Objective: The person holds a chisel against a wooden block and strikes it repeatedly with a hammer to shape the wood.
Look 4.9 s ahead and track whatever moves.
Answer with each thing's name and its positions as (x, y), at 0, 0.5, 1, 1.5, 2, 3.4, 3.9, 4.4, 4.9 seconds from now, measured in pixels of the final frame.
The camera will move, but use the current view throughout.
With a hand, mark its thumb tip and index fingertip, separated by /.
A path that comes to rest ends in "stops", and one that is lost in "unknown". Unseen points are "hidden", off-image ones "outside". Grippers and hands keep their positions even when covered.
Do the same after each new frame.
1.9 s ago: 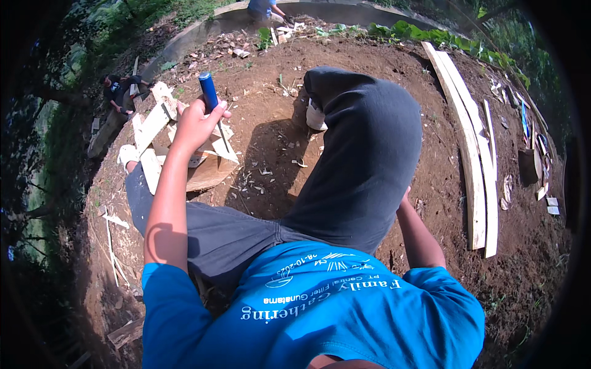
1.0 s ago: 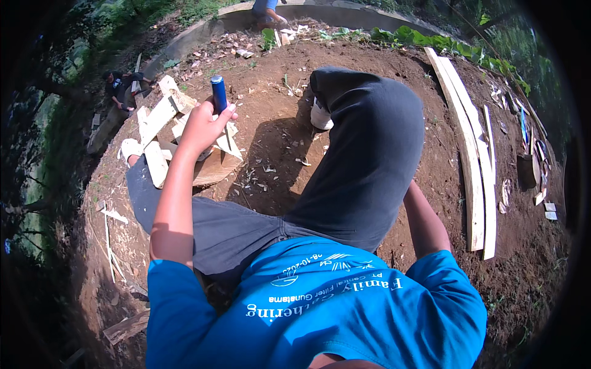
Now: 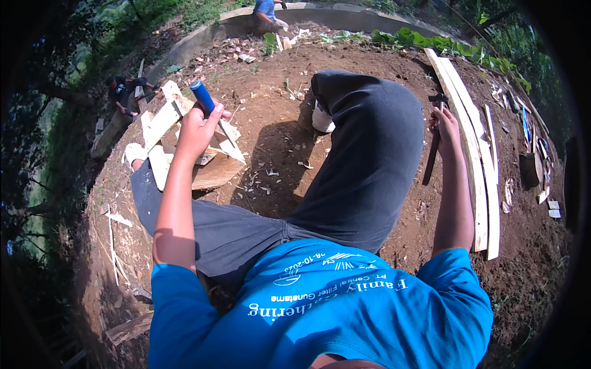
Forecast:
blue-handled chisel: (209, 106) (208, 108) (211, 104) (215, 109) (220, 113) (195, 94) (204, 112) (206, 105) (208, 108)
ball-peen hammer with wooden handle: (435, 138) (442, 130) hidden hidden hidden (473, 88) (325, 126) (310, 142) (309, 145)
left hand: (220, 105)/(220, 107) (219, 106)/(218, 109) (221, 103)/(221, 107) (225, 108)/(224, 112) (229, 113)/(226, 118) (206, 92)/(207, 94) (213, 110)/(213, 113) (217, 105)/(215, 104) (217, 109)/(215, 106)
right hand: (437, 107)/(433, 107) (451, 95)/(445, 96) (404, 147)/(406, 147) (398, 156)/(393, 159) (399, 159)/(391, 161) (474, 54)/(463, 35) (313, 92)/(292, 81) (296, 120)/(281, 107) (295, 125)/(277, 116)

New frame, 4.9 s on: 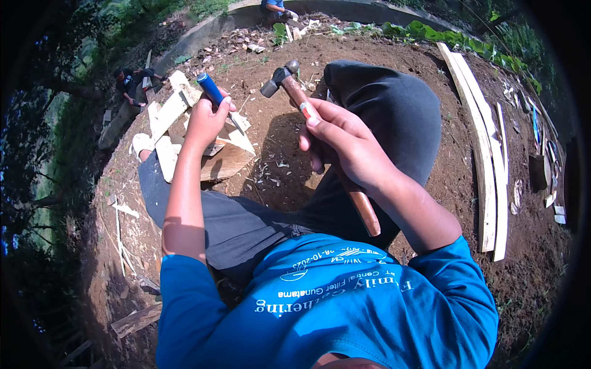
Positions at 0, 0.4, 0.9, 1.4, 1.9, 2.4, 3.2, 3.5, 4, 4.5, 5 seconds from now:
blue-handled chisel: (217, 98) (210, 98) (223, 97) (229, 99) (227, 107) (229, 104) (229, 109) (238, 113) (245, 115) stops
ball-peen hammer with wooden handle: (323, 138) (330, 142) (332, 138) (327, 147) (325, 150) (328, 148) (321, 153) (315, 143) stops
left hand: (227, 99)/(225, 96) (220, 98)/(212, 90) (232, 100)/(217, 100) (236, 102)/(223, 100) (234, 109)/(225, 102) (239, 108)/(229, 104) (240, 113)/(232, 109) (243, 119)/(231, 112) (245, 125)/(236, 113) stops
right hand: (309, 118)/(291, 107) (311, 119)/(293, 110) (316, 107)/(294, 101) (305, 118)/(289, 116) (305, 120)/(293, 126) (304, 119)/(292, 115) (297, 134)/(290, 126) (297, 143)/(298, 106) (296, 143)/(297, 109) (292, 139)/(291, 105) (296, 138)/(295, 104)

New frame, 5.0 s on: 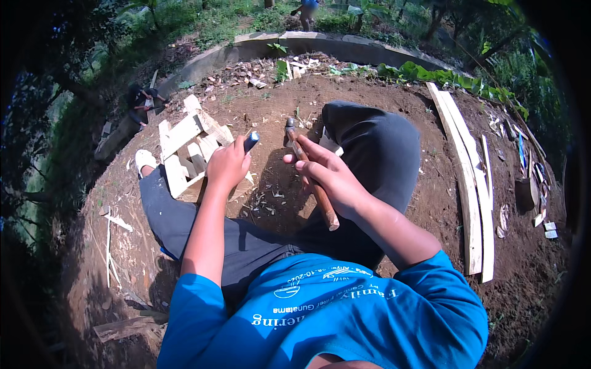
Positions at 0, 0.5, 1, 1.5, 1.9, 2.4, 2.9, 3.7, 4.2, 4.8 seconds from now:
blue-handled chisel: (248, 144) (238, 128) (244, 136) (245, 138) (236, 134) (242, 134) (252, 133) (228, 123) (232, 133) (225, 122)
ball-peen hammer with wooden handle: (310, 172) (307, 176) (306, 175) (310, 168) (331, 147) (425, 173) (433, 156) (451, 108) (310, 153) (317, 158)
left hand: (248, 154)/(240, 143) (245, 133)/(234, 128) (249, 144)/(245, 128) (248, 145)/(242, 130) (243, 140)/(237, 128) (246, 139)/(239, 127) (253, 143)/(246, 131) (234, 127)/(230, 119) (239, 139)/(231, 123) (235, 126)/(228, 115)
right hand: (298, 165)/(298, 138) (296, 169)/(296, 141) (295, 170)/(297, 140) (303, 162)/(301, 131) (328, 136)/(325, 103) (426, 158)/(425, 161) (405, 173)/(402, 173) (447, 83)/(440, 66) (302, 144)/(299, 133) (302, 140)/(297, 128)

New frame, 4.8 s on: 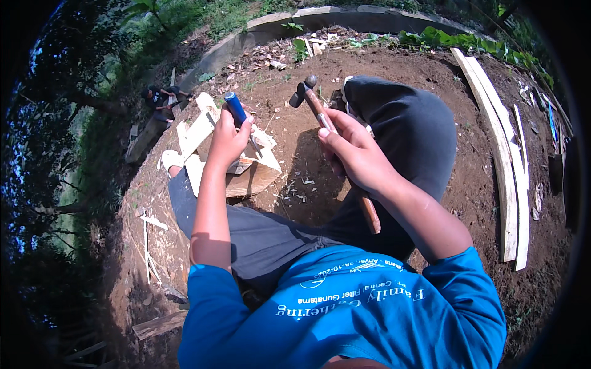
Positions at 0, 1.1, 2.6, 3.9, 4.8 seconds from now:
blue-handled chisel: (240, 116) (254, 122) (270, 124) (253, 131) (260, 127)
ball-peen hammer with wooden handle: (338, 148) (341, 149) (330, 148) (290, 136) (350, 196)
left hand: (252, 118)/(243, 108) (264, 125)/(249, 112) (277, 128)/(268, 113) (266, 136)/(255, 125) (270, 134)/(255, 120)
right hand: (319, 130)/(314, 115) (321, 134)/(318, 116) (314, 133)/(307, 116) (286, 141)/(271, 122) (295, 118)/(280, 80)

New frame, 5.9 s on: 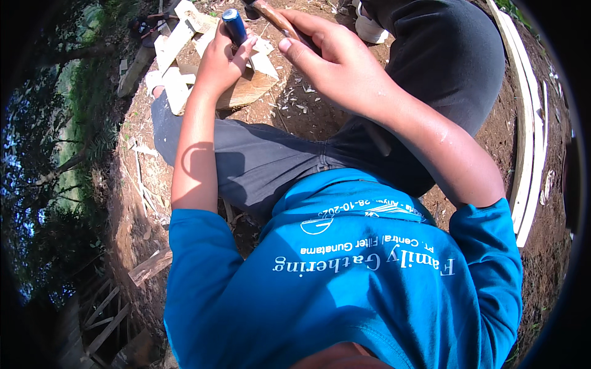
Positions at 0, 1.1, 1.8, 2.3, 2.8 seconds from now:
blue-handled chisel: (239, 36) (244, 22) (235, 32) (236, 25) (240, 27)
ball-peen hammer with wooden handle: (294, 37) outside (374, 95) (375, 90) (373, 90)
left hand: (257, 38)/(244, 24) (256, 28)/(238, 15) (252, 33)/(236, 22) (250, 30)/(232, 13) (256, 33)/(235, 21)
right hand: (284, 41)/(270, 22) outside (252, 3)/outside outside outside

